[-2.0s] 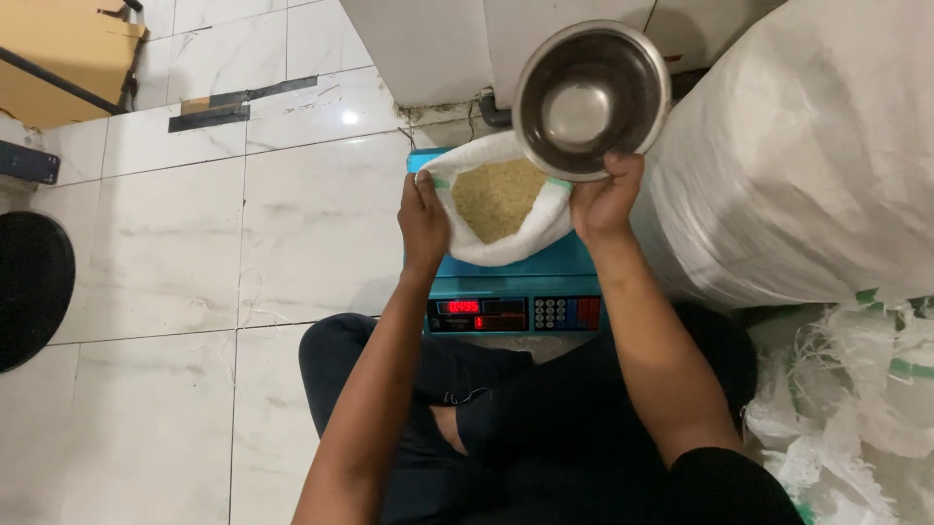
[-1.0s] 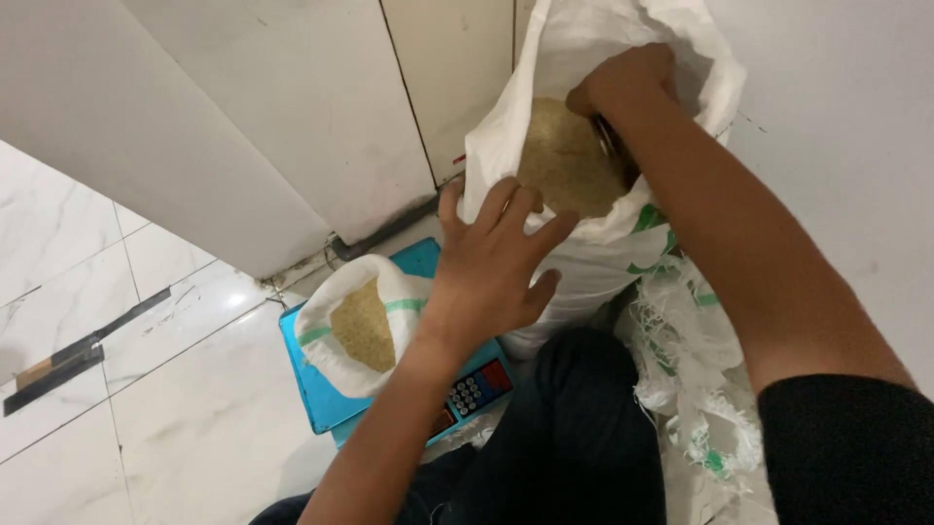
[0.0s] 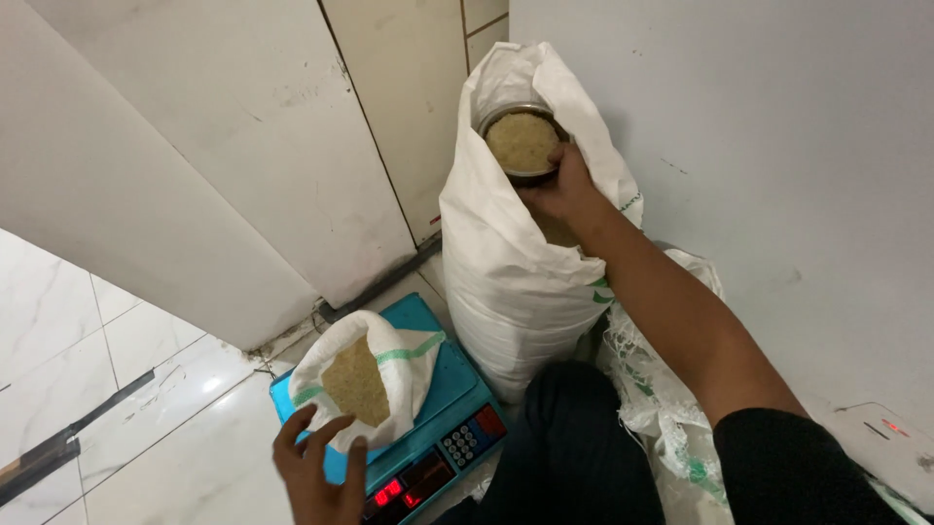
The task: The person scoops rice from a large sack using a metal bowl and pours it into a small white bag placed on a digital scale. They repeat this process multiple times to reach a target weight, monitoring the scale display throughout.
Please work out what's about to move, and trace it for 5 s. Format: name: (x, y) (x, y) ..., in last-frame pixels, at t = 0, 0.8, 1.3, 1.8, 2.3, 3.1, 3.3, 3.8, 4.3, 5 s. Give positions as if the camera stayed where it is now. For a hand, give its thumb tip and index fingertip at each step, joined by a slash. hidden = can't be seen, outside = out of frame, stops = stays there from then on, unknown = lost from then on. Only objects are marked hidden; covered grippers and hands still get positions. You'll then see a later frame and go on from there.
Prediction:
stainless steel bowl: (522, 143) (352, 207) (305, 385) (324, 401) (383, 287) (346, 318) stops
small white bag with green stripe: (362, 379) (362, 379) (362, 379) (362, 379) (362, 379) (336, 390) (338, 390) (341, 391) stops
left hand: (364, 442)/(354, 421) (252, 411)/(274, 345) (263, 425)/(249, 379) (245, 391)/(268, 356) (312, 452)/(305, 448) (319, 420)/(319, 411) (319, 420)/(321, 413) (319, 421)/(323, 414) (308, 428)/(314, 421) (303, 430)/(309, 424)
right hand: (543, 160)/(526, 144) (382, 220)/(376, 187) (382, 342)/(343, 356) (362, 380)/(315, 367) (416, 320)/(392, 266) (367, 354)/(365, 282) (363, 358)/(360, 285) (360, 363)/(354, 288) stops

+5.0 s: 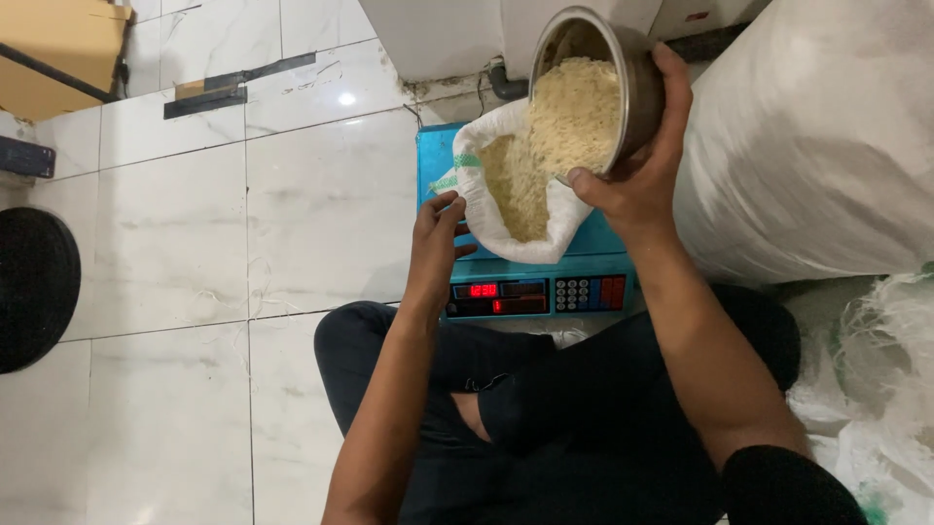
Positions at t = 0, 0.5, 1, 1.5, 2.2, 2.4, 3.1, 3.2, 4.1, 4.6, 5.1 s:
stainless steel bowl: (593, 96) (589, 97) (584, 100) (513, 147) (627, 71) (612, 88) outside outside outside outside outside
small white bag with green stripe: (514, 187) (514, 187) (514, 187) (514, 187) (533, 169) (524, 175) (528, 183) stops
left hand: (457, 199)/(458, 193) (459, 198)/(458, 192) (449, 197)/(451, 191) (447, 194)/(448, 189) (458, 135)/(465, 137) (445, 137)/(455, 148) outside outside (762, 320)/(845, 289) (455, 298)/(459, 287) (443, 302)/(443, 293)
right hand: (574, 164)/(661, 55) (571, 166)/(646, 60) (560, 173)/(620, 68) (509, 209)/(507, 142) (613, 143)/(681, 40) (609, 166)/(689, 40) unknown

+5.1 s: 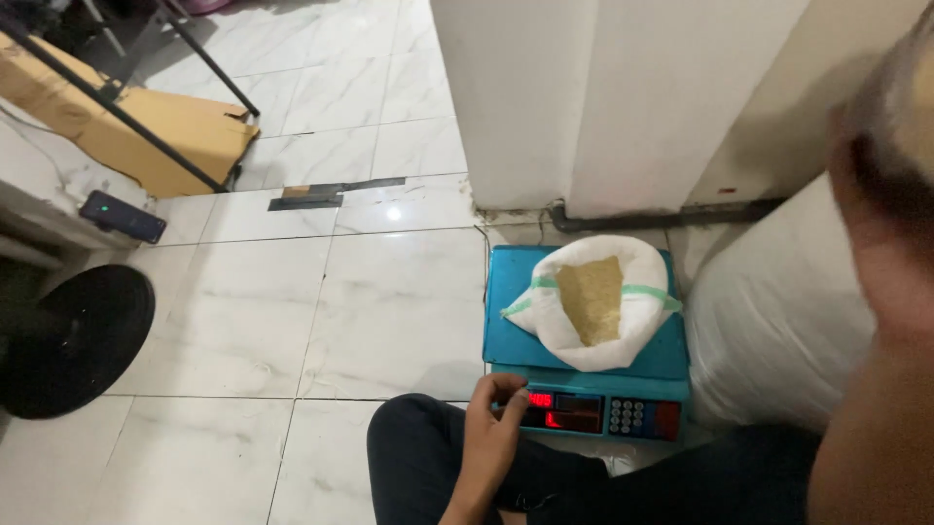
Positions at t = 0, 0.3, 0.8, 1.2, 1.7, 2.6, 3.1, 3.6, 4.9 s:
stainless steel bowl: (902, 117) (704, 218) (733, 221) (720, 221) (695, 231) (684, 239) stops
left hand: (524, 392)/(523, 384) (524, 357)/(527, 349) (545, 349)/(555, 325) (511, 349)/(524, 348) (531, 317)/(541, 322) (538, 301)/(532, 296) (542, 301)/(538, 296) (563, 303)/(550, 299) (549, 303)/(553, 308)
right hand: outside/(931, 83) (727, 272)/(697, 196) (734, 287)/(726, 218) (720, 291)/(741, 211) (677, 294)/(762, 211) (660, 292)/(742, 218) (662, 293)/(748, 218) (662, 293)/(744, 216) (657, 293)/(739, 224)

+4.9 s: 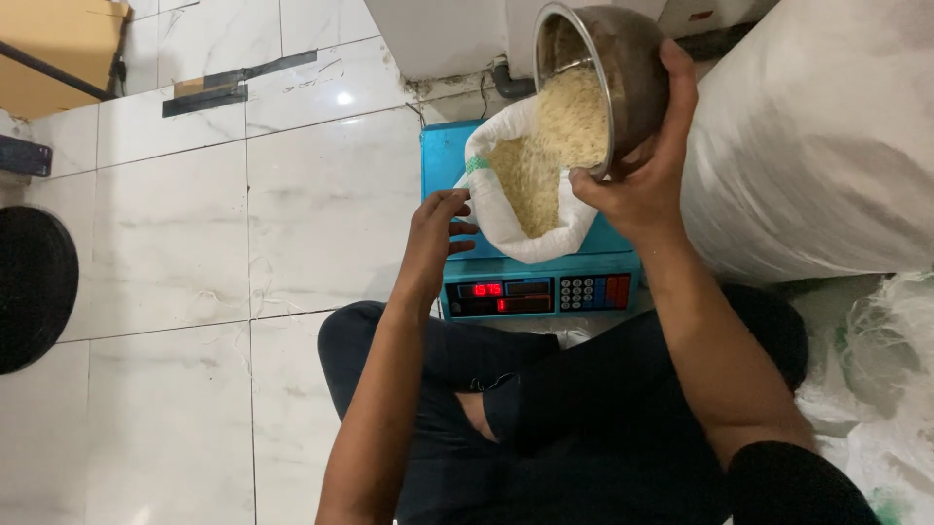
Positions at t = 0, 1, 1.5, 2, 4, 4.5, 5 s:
stainless steel bowl: (598, 88) (592, 108) (686, 76) outside (626, 81) (679, 47) (639, 91)
left hand: (461, 191)/(473, 196) (481, 155)/(481, 189) (484, 165)/(464, 148) (917, 212)/outside (419, 255)/(441, 301) (462, 229)/(462, 225) (474, 218)/(471, 211)
right hand: (575, 164)/(666, 54) (575, 163)/(634, 54) (655, 178)/(765, 10) outside (678, 119)/(631, 84) (665, 140)/(681, 59) (636, 148)/(662, 81)

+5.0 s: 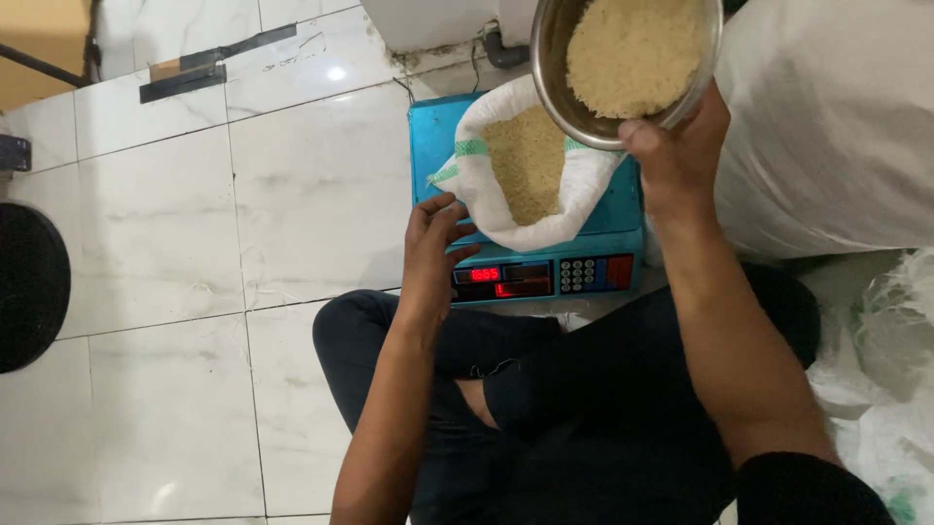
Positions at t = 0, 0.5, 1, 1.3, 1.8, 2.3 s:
stainless steel bowl: (626, 61) (592, 69) (586, 85) (582, 84) (586, 75) (584, 72)
right hand: (625, 126)/(652, 48) (579, 137)/(647, 39) (585, 145)/(626, 63) (581, 149)/(638, 52) (586, 143)/(645, 47) (579, 147)/(647, 44)

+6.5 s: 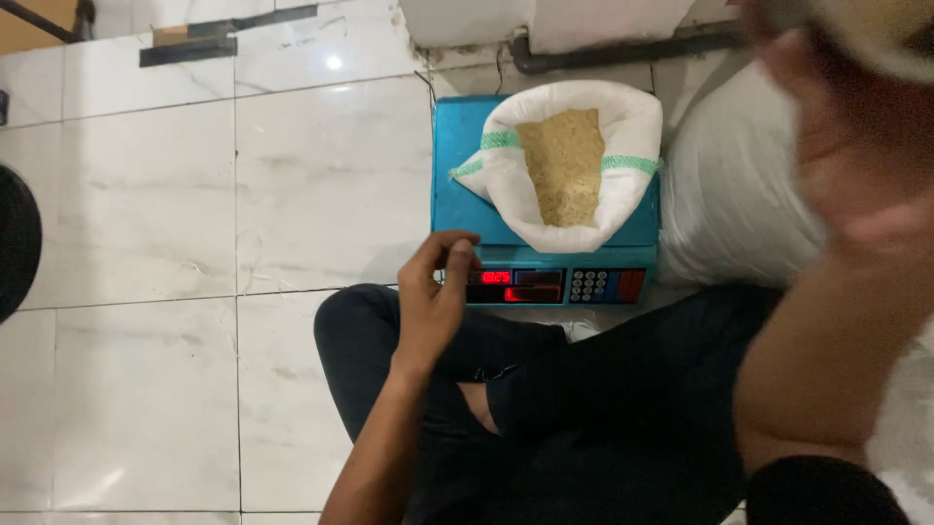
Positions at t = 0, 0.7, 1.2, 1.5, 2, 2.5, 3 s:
stainless steel bowl: hidden (702, 91) (667, 85) (664, 88) (671, 89) stops
left hand: (462, 241)/(477, 240) (492, 207)/(482, 190) (526, 190)/(520, 179) (525, 191)/(518, 182) (514, 187)/(500, 179) stops

